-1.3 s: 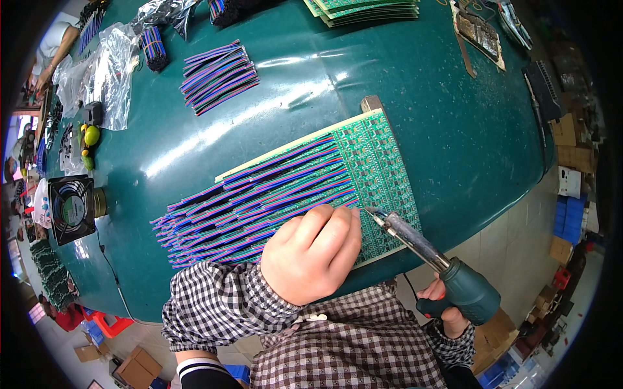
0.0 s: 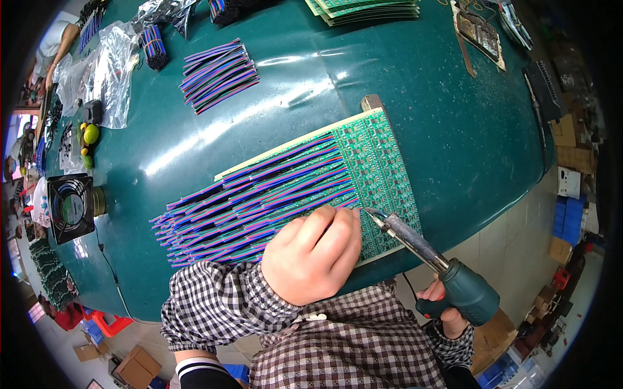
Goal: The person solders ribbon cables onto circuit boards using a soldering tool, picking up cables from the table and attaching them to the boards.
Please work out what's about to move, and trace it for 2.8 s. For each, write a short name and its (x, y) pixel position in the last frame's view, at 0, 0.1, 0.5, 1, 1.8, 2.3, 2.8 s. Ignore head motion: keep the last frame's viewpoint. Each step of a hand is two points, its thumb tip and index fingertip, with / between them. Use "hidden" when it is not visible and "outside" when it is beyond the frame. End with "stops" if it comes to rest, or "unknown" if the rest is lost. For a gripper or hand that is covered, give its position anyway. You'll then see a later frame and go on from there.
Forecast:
green soldering gun: (450, 273) (450, 273) (448, 274) (457, 268) (479, 214) (484, 226) (487, 241)
multicolored ribbon cable: hidden hidden hidden hidden hidden (218, 87) (311, 216)
multicolored ribbon cable: hidden hidden hidden hidden (250, 114) (232, 111) (232, 111)
left hand: (343, 239)/(351, 214) (343, 239)/(352, 214) (343, 241)/(352, 216) (339, 241)/(352, 213) (243, 120)/(236, 114) (226, 97)/(225, 83) (320, 223)/(322, 205)
right hand: (436, 318)/(446, 267) (436, 317)/(443, 269) (435, 318)/(441, 271) (452, 316)/(439, 262) (491, 248)/(460, 219) (495, 259)/(464, 225) (498, 277)/(465, 238)

